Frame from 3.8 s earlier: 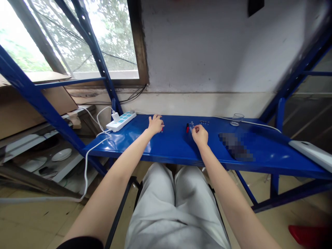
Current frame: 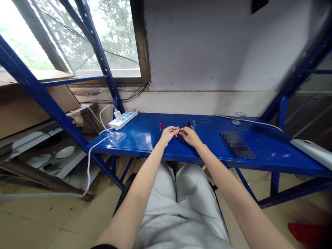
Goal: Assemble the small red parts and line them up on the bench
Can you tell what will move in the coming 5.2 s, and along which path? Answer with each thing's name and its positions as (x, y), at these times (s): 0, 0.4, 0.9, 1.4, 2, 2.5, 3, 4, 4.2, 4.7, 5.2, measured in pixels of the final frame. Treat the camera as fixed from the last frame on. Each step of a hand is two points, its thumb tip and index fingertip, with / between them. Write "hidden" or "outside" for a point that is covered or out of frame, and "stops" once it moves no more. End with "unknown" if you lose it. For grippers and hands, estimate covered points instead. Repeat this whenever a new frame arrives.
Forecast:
small red cap: (181, 131) (182, 133) (188, 131) stops
left hand: (179, 130)/(178, 130) (181, 132)/(180, 130) (179, 130)/(178, 131) (179, 130)/(178, 131) (179, 131)/(178, 132) (179, 131)/(179, 132) (175, 128)/(176, 129) (174, 128)/(175, 129) (162, 121)/(163, 121) (160, 124)/(161, 119) (164, 130)/(165, 128)
right hand: (180, 133)/(179, 132) (180, 134)/(179, 134) (188, 133)/(189, 134) (190, 132)/(191, 133) (191, 132)/(192, 132) (192, 132)/(194, 134) (192, 132)/(194, 134) (205, 125)/(201, 123) (201, 125)/(197, 123) (190, 128)/(187, 126) (189, 128)/(186, 126)

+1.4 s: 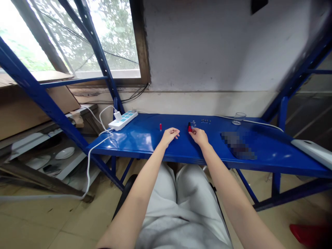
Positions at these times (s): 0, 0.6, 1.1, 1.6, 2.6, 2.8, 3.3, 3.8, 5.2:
small red cap: (160, 127) (160, 127) (160, 127) (160, 127) (160, 127) (161, 127) (161, 128) (166, 130) (178, 131)
left hand: (180, 131)/(179, 132) (179, 131)/(179, 132) (180, 132)/(179, 132) (176, 129)/(176, 130) (175, 128)/(175, 130) (162, 122)/(163, 122) (161, 125)/(161, 120) (164, 130)/(166, 129) (176, 130)/(176, 130)
right hand: (190, 132)/(192, 134) (191, 133)/(193, 133) (192, 132)/(194, 134) (192, 132)/(195, 135) (206, 126)/(202, 123) (201, 126)/(198, 123) (191, 129)/(187, 126) (190, 129)/(187, 127) (180, 132)/(181, 133)

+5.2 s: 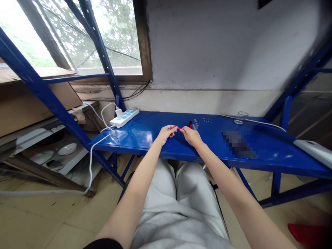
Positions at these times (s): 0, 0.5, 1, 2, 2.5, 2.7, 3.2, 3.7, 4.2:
small red cap: (179, 129) (177, 127) (173, 124) (191, 130) (185, 127) (182, 126) (176, 123) (168, 123) (170, 124)
small clear tube: hidden (180, 128) (180, 127) (195, 132) (195, 131) (196, 131) (192, 125) (172, 126) (174, 127)
left hand: (177, 128)/(177, 128) (175, 125)/(175, 126) (172, 123)/(172, 124) (192, 134)/(191, 135) (192, 134)/(194, 130) (191, 132)/(194, 130) (173, 123)/(173, 123) (165, 124)/(165, 124) (166, 125)/(166, 124)
right hand: (181, 130)/(182, 131) (182, 130)/(180, 128) (183, 130)/(182, 129) (196, 134)/(196, 135) (196, 134)/(196, 135) (196, 134)/(196, 136) (191, 128)/(191, 129) (173, 130)/(174, 130) (175, 130)/(176, 130)

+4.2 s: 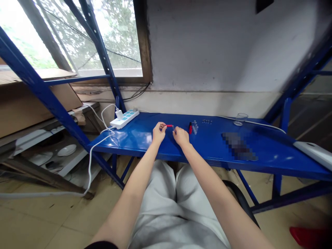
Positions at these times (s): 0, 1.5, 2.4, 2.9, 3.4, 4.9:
small red cap: (170, 126) (172, 125) (169, 126) (166, 125) stops
left hand: (165, 127)/(165, 126) (171, 129)/(172, 121) (171, 128)/(170, 128) (168, 129)/(166, 130) (163, 130)/(162, 130) (188, 132)/(190, 131)
right hand: (175, 132)/(175, 132) (173, 129)/(174, 130) (172, 130)/(172, 130) (174, 131)/(173, 127) (174, 130)/(173, 128) (196, 133)/(198, 132)

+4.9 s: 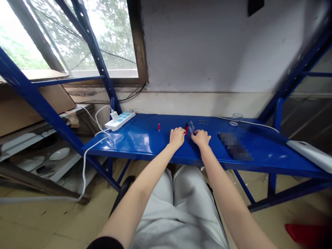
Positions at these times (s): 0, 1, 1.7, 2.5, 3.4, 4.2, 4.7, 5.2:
small red cap: (185, 132) (183, 130) (183, 129) (184, 133) (166, 125) (162, 128) stops
left hand: (184, 133)/(186, 132) (179, 130)/(179, 129) (180, 129)/(182, 126) (182, 131)/(183, 130) (164, 122)/(166, 123) (161, 125)/(163, 126) stops
right hand: (192, 134)/(194, 134) (188, 135)/(189, 136) (187, 136)/(188, 137) (184, 135)/(185, 135) stops

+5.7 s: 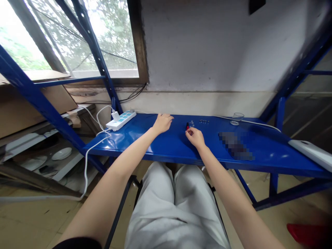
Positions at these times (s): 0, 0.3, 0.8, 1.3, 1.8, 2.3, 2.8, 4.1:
left hand: (171, 121)/(174, 119) (181, 131)/(185, 126) (188, 132)/(190, 123) (186, 131)/(187, 131) (178, 129)/(178, 129) (179, 130)/(180, 130) (178, 130)/(179, 130) (182, 132)/(185, 128)
right hand: (187, 132)/(187, 134) (200, 128)/(199, 127) (195, 133)/(196, 132) (194, 134)/(195, 133) (192, 132)/(193, 132) (191, 132)/(193, 132) (188, 134)/(189, 135) (188, 134)/(188, 134)

